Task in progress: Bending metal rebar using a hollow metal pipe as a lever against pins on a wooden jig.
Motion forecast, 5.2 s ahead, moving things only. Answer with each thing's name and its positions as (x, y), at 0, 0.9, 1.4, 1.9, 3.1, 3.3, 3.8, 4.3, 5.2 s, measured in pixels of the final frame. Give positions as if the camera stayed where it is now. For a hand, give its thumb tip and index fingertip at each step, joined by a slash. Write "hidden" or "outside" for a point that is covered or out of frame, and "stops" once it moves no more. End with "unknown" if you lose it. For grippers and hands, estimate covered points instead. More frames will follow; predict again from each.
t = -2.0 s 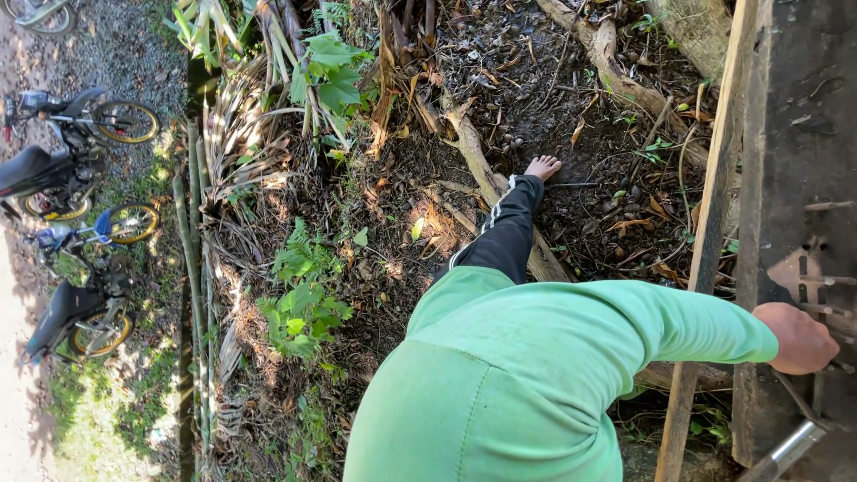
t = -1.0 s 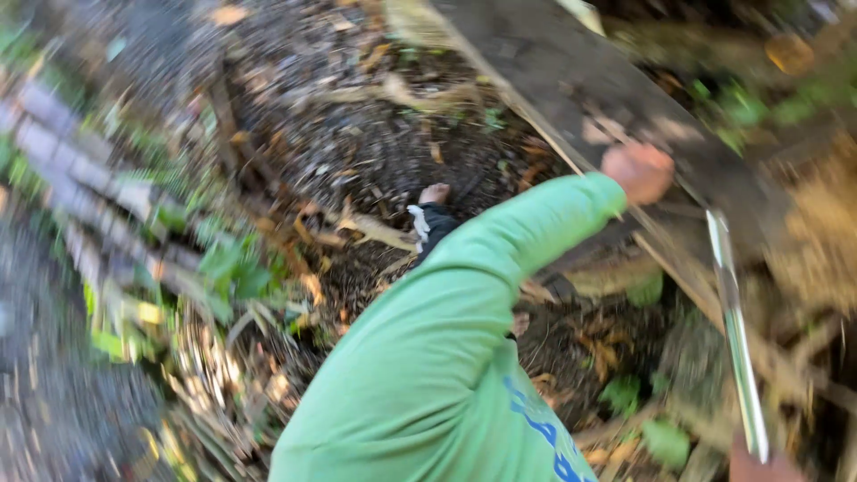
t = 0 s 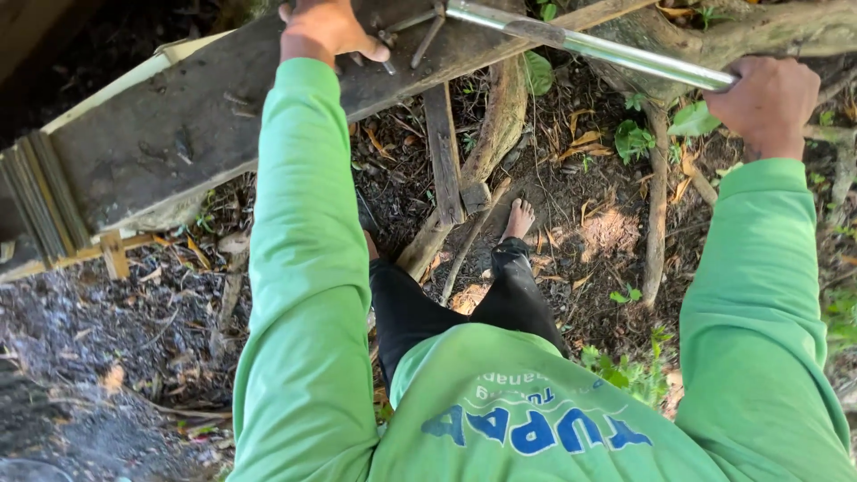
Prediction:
shiny hollow metal pipe: (613, 52) (573, 95) (541, 129) (502, 195) (504, 178) (498, 182) (451, 172) (354, 179) (342, 175)
short steel rebar piece: (408, 21) outside (403, 12) (413, 57) (464, 30) (474, 25) (474, 25) hidden hidden
left hand: (379, 49)/(346, 3) (401, 33)/outside (376, 61)/outside (386, 89)/outside (495, 51)/outside (454, 61)/(422, 0) (473, 219)/(477, 202) (357, 218)/(342, 214) (358, 216)/(353, 216)
right hand: (721, 86)/(735, 82) (635, 198)/(654, 204) (612, 248)/(628, 252) (574, 296)/(580, 297) (461, 289)/(466, 299) (470, 294)/(478, 301) (483, 291)/(494, 290) (437, 166)/(441, 160) (384, 88)/(367, 58)

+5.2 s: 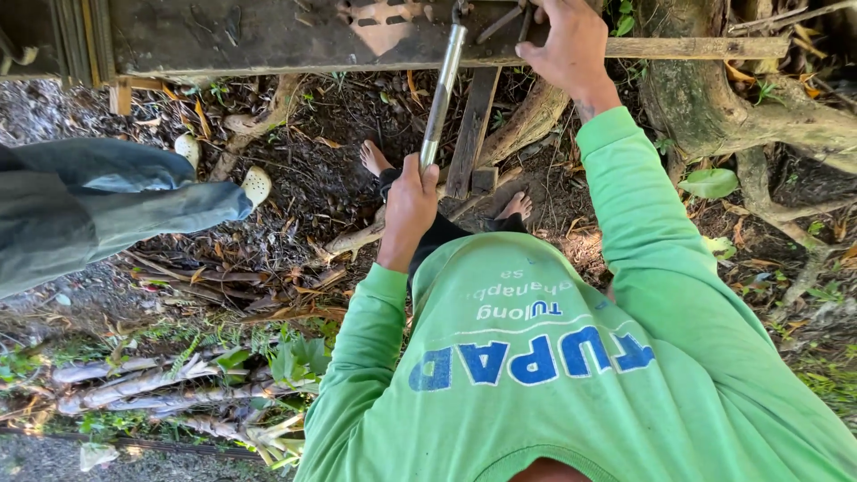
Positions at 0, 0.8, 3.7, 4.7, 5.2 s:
shiny hollow metal pipe: (437, 114) (440, 127) (372, 240) (396, 238) (412, 237)
short steel rebar piece: hidden (490, 21) hidden hidden outside
short steel rebar piece: hidden hidden hidden (419, 22) (513, 51)
left hand: (432, 163)/(423, 162) (443, 182)/(428, 183) (390, 274)/(377, 273) (403, 272)/(390, 269) (415, 272)/(395, 259)
right hand: (522, 47)/(530, 5) (519, 69)/(535, 26) (122, 117)/(122, 115) outside (596, 45)/(604, 40)

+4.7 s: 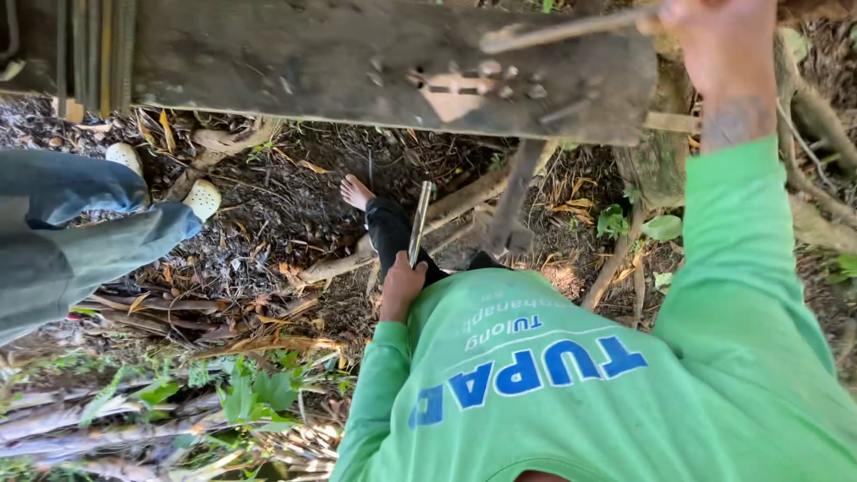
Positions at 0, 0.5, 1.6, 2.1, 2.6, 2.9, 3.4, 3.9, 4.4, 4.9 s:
shiny hollow metal pipe: (418, 230) (437, 231) (426, 242) (430, 245) (419, 246) (609, 136) (696, 160) (708, 141) (727, 110) (709, 86)
short steel rebar piece: (576, 27) (614, 72) (590, 84) (533, 79) (569, 87) (569, 87) (588, 63) (603, 44) (590, 45) (584, 40)
left hand: (423, 264)/(406, 261) (437, 266)/(414, 251) (439, 273)/(419, 270) (439, 273)/(421, 269) (440, 282)/(433, 269) (646, 220)/(653, 198) (576, 39)/(575, 27) (582, 31)/(587, 26) (587, 34)/(586, 37) (592, 37)/(594, 35)
right hand: (697, 13)/(698, 16) (685, 82)/(694, 80) (644, 92)/(651, 87) (592, 94)/(596, 87) (607, 141)/(615, 125) (594, 241)/(588, 232) (717, 223)/(727, 240) (741, 194)/(758, 198) (775, 154)/(800, 150) (773, 130)/(788, 124)

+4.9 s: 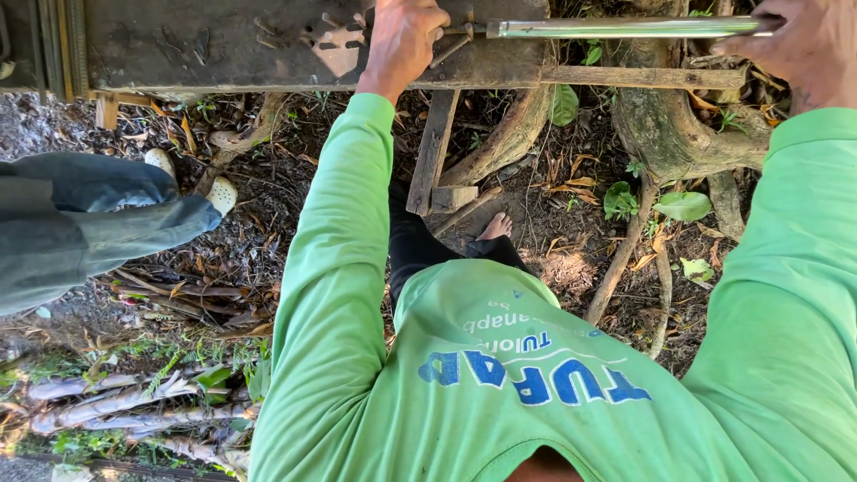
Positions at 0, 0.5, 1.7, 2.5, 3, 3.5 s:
shiny hollow metal pipe: (645, 27) (646, 52) (630, 47) (629, 50) (630, 50) (639, 51)
left hand: (444, 25)/(445, 23) (443, 28)/(443, 24) (440, 34)/(432, 32) (440, 38)/(433, 37) (441, 30)/(440, 18) unknown
right hand: (736, 54)/(756, 41) (702, 83)/(730, 78) (726, 81)/(750, 77) (732, 80)/(756, 76) (734, 83)/(755, 85) (746, 80)/(769, 87)

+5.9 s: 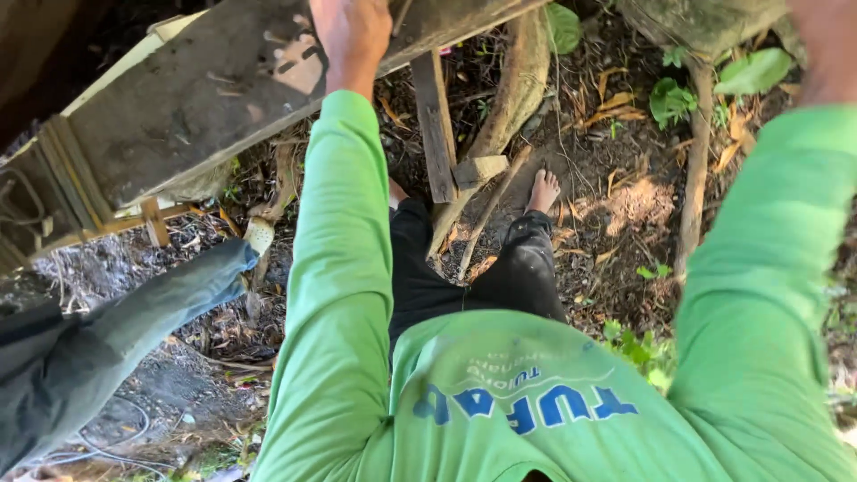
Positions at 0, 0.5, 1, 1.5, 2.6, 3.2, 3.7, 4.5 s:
shiny hollow metal pipe: hidden outside (611, 5) (601, 13) (610, 45) (545, 67) (526, 64) (626, 114)
short steel rebar piece: hidden outside outside (398, 1) (350, 27) (375, 8) (357, 27) hidden

